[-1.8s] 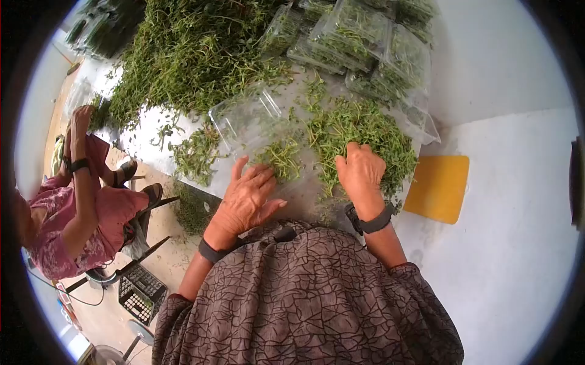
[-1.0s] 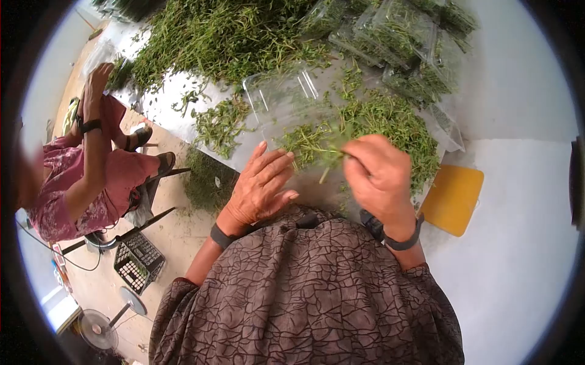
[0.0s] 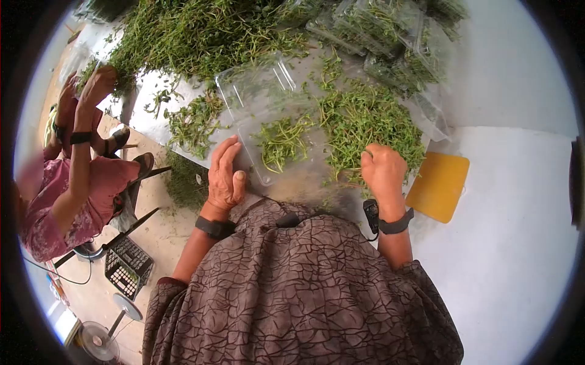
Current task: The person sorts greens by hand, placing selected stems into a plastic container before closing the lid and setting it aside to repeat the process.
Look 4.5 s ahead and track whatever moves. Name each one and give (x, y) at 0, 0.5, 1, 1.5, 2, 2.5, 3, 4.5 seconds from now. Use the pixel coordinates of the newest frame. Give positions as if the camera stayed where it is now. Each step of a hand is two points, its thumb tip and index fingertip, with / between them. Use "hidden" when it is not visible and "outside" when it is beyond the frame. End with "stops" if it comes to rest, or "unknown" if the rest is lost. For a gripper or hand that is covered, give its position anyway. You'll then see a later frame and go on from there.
small bunch of green stems: hidden hidden hidden hidden hidden hidden (368, 144) (315, 149)
right hand: (365, 155)/(372, 158) (373, 146)/(383, 136) (361, 153)/(368, 149) (361, 143)/(376, 142) (380, 143)/(385, 146) (345, 148)/(358, 129) (366, 154)/(369, 160) (336, 159)/(338, 148)

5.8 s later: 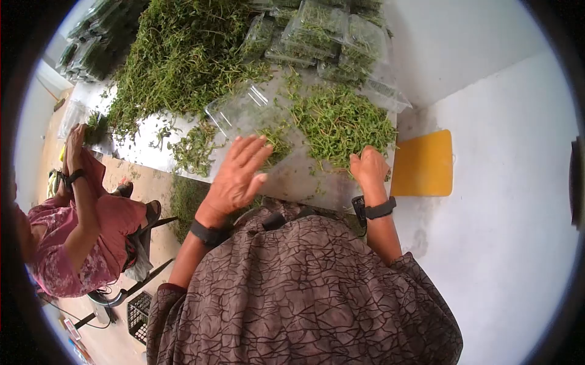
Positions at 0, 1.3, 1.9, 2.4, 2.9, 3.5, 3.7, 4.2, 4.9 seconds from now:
small bunch of green stems: (362, 151) (350, 148) (312, 133) (264, 148) hidden hidden hidden hidden hidden
left hand: (264, 172)/(266, 147) (252, 177)/(257, 159) (237, 176)/(236, 159) (242, 186)/(243, 163) (265, 180)/(263, 165) (240, 180)/(239, 162) (246, 179)/(245, 158) (258, 174)/(259, 161) (267, 175)/(268, 158)
right hand: (349, 155)/(361, 161) (349, 152)/(355, 153) (319, 135)/(320, 134) (296, 160)/(293, 144) (292, 174)/(284, 159) (291, 164)/(288, 146) (283, 165)/(283, 148) (281, 163)/(284, 150) (293, 158)/(295, 150)

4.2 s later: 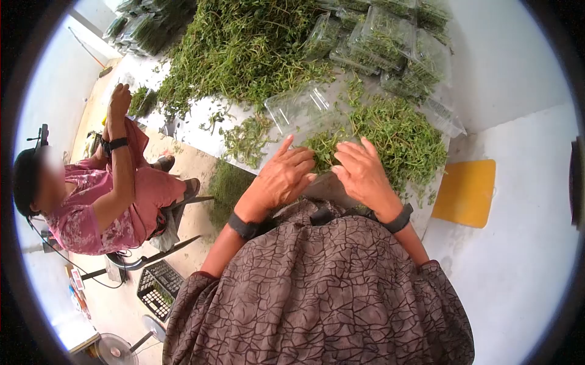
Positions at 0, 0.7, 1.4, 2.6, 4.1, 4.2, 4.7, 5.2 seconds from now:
small bunch of green stems: hidden hidden (400, 184) (409, 126) (310, 151) hidden hidden hidden
left hand: (310, 176)/(313, 164) (319, 179)/(323, 163) (304, 177)/(307, 165) (305, 182)/(307, 170) (284, 183)/(288, 160) (298, 180)/(305, 156) (313, 174)/(309, 155) (307, 175)/(306, 162)
right hand: (335, 170)/(339, 157) (348, 168)/(351, 160) (391, 191)/(401, 192) (400, 138)/(404, 141) (350, 157)/(346, 139) (341, 165)/(337, 148) (334, 169)/(336, 155) (328, 163)/(336, 155)

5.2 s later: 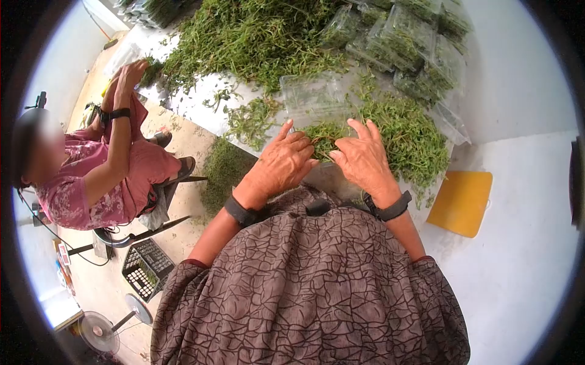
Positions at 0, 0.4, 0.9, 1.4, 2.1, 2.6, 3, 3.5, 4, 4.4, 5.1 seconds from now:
small bunch of green stems: hidden hidden hidden hidden hidden hidden (410, 137) (402, 123) (412, 118) (390, 122) (320, 135)
left hand: (312, 163)/(312, 150) (291, 158)/(300, 144) (307, 171)/(310, 156) (306, 168)/(311, 153) (313, 175)/(316, 157) (298, 165)/(309, 150) (303, 162)/(300, 123) (296, 158)/(295, 124) (295, 154)/(292, 120) stops
right hand: (335, 153)/(343, 147) (349, 161)/(352, 142) (338, 156)/(336, 152) (340, 147)/(343, 148) (326, 161)/(335, 160) (341, 159)/(344, 150) (397, 147)/(407, 137) (397, 129)/(406, 122) (412, 118)/(417, 113) (402, 118)/(403, 109) (357, 134)/(359, 120)

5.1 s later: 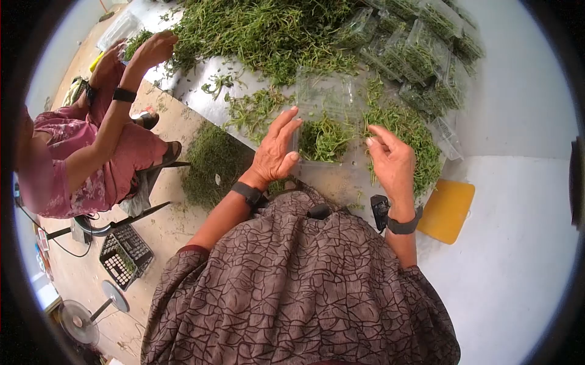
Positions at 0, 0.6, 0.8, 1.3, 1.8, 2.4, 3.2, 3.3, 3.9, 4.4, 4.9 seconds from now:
open clear plastic clamshell container: (326, 118) (327, 117) (327, 118) (338, 121) (331, 120) stops
left hand: (300, 154)/(300, 120) (314, 176)/(324, 138) (324, 182)/(323, 150) (319, 170)/(325, 138) (328, 170)/(328, 144) (295, 141)/(295, 114) (294, 143)/(295, 117) (295, 145)/(295, 118) (297, 144)/(293, 118) (293, 145)/(285, 117) (239, 170)/(254, 144)
right hand: (366, 142)/(370, 128) (337, 165)/(340, 157) (338, 162)/(346, 164) (356, 153)/(361, 143) (338, 155)/(345, 152) (368, 175)/(372, 162) (367, 194)/(365, 178) stops

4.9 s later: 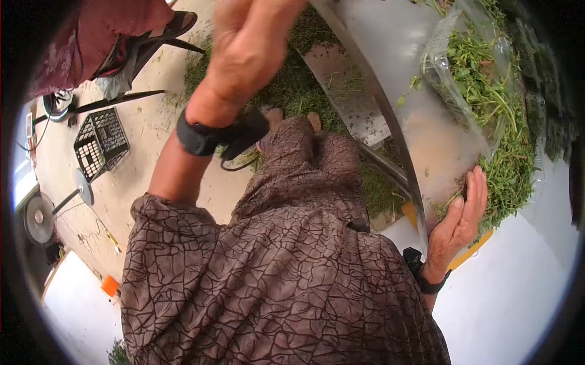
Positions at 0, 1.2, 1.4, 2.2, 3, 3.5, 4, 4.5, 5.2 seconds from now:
open clear plastic clamshell container: (475, 73) (475, 73) (475, 73) (484, 60) (484, 63) (485, 59) (484, 56) (478, 50) (478, 52)
left hand: outside (378, 86)/(404, 48) (438, 61)/(469, 38) (463, 51)/(464, 14) (469, 70)/(470, 22) (462, 58)/(463, 25) (462, 56)/(461, 23) (457, 30)/(451, 7) (454, 26)/(453, 6)

